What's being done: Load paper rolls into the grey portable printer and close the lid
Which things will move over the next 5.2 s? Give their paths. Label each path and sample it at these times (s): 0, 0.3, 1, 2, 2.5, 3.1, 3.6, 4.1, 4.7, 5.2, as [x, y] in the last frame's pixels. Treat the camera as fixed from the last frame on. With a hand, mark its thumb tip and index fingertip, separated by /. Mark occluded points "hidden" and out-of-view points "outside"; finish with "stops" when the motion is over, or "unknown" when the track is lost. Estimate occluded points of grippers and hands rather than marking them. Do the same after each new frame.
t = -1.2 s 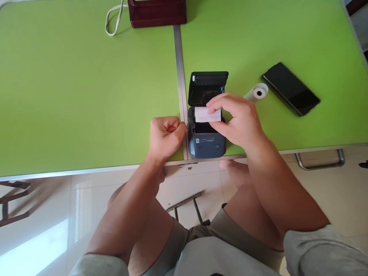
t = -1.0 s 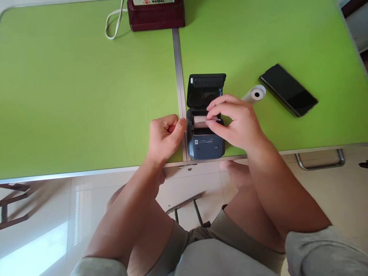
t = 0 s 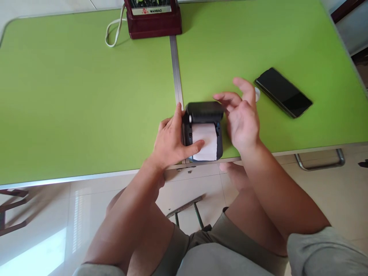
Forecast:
left hand: [204, 144]/[185, 101] [199, 132]/[190, 108] [198, 128]/[192, 111] [210, 169]/[187, 123] [208, 169]/[188, 124] [202, 167]/[190, 132] [184, 151]/[182, 136] [167, 133]/[167, 139] [210, 168]/[193, 126] [211, 169]/[190, 125]
right hand: [231, 107]/[227, 85] [205, 122]/[204, 113] [206, 124]/[204, 114] [214, 118]/[204, 114] [216, 119]/[204, 111] [218, 115]/[208, 110] [214, 115]/[206, 114] stops

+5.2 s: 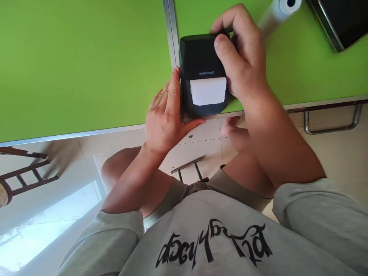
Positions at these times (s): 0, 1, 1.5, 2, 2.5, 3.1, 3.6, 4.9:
paper roll with wide black core: [208, 90] [208, 90] [208, 90] [206, 67] [208, 68] [206, 67] outside [244, 36]
paper roll with narrow core: [282, 11] [282, 11] [282, 11] [282, 11] [282, 11] [282, 11] hidden [301, 2]
left hand: [209, 124]/[184, 65] [212, 122]/[178, 63] [215, 118]/[187, 73] [215, 117]/[187, 70] [216, 118]/[188, 72] [213, 118]/[184, 74] [210, 119]/[178, 69] [210, 117]/[176, 72]
right hand: [216, 33]/[210, 42] [202, 70]/[197, 37] unknown

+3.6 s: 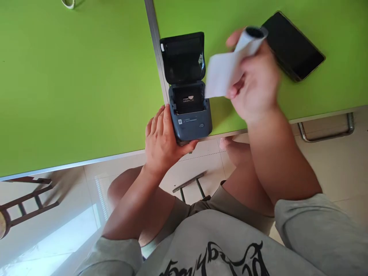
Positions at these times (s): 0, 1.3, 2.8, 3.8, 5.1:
paper roll with wide black core: [246, 48] [218, 80] stops
paper roll with narrow core: hidden [253, 62] [246, 75] [253, 57] [192, 102]
right hand: [235, 63]/[227, 47] [245, 76]/[244, 48] [234, 79]/[241, 75] [239, 70]/[244, 33] [201, 103]/[192, 103]

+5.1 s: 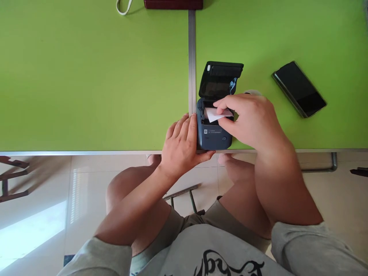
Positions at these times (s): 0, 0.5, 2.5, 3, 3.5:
paper roll with narrow core: [217, 114] [214, 121] [215, 132] stops
left hand: [216, 151]/[195, 116] [212, 150]/[208, 122] unknown
right hand: [224, 117]/[217, 116] [217, 129]/[222, 134] [221, 114]/[239, 136] [224, 118]/[240, 138] [227, 112]/[239, 136]

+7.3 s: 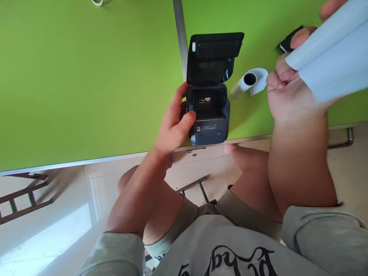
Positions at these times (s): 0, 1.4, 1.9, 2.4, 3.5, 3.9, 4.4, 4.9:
paper roll with wide black core: [246, 83] [242, 83] [230, 86] [209, 87] [211, 124] stops
left hand: [196, 113]/[194, 85] [196, 107]/[189, 82] [196, 105]/[189, 83] [195, 110]/[188, 83] [209, 127]/[187, 74] [210, 129]/[185, 75] [203, 109]/[195, 82] [199, 115]/[192, 82]

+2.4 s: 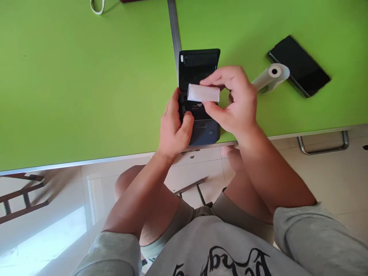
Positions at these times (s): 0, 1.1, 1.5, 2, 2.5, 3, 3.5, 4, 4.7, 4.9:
paper roll with wide black core: [204, 94] [205, 128] stops
left hand: [189, 114]/[184, 89] [203, 131]/[183, 81] [204, 132]/[181, 82] [197, 114]/[190, 89] [193, 120]/[187, 89] [205, 151]/[184, 107] [204, 154]/[185, 106] [204, 153]/[186, 107] [206, 149]/[185, 108] [206, 150]/[184, 109]
right hand: [201, 100]/[202, 84] [221, 87]/[223, 75] [217, 82]/[223, 74] [197, 118]/[196, 94] [203, 104]/[201, 93] [208, 93]/[204, 93] [209, 104]/[200, 92] [207, 109]/[195, 89] [202, 123]/[196, 93] [202, 124]/[198, 92]

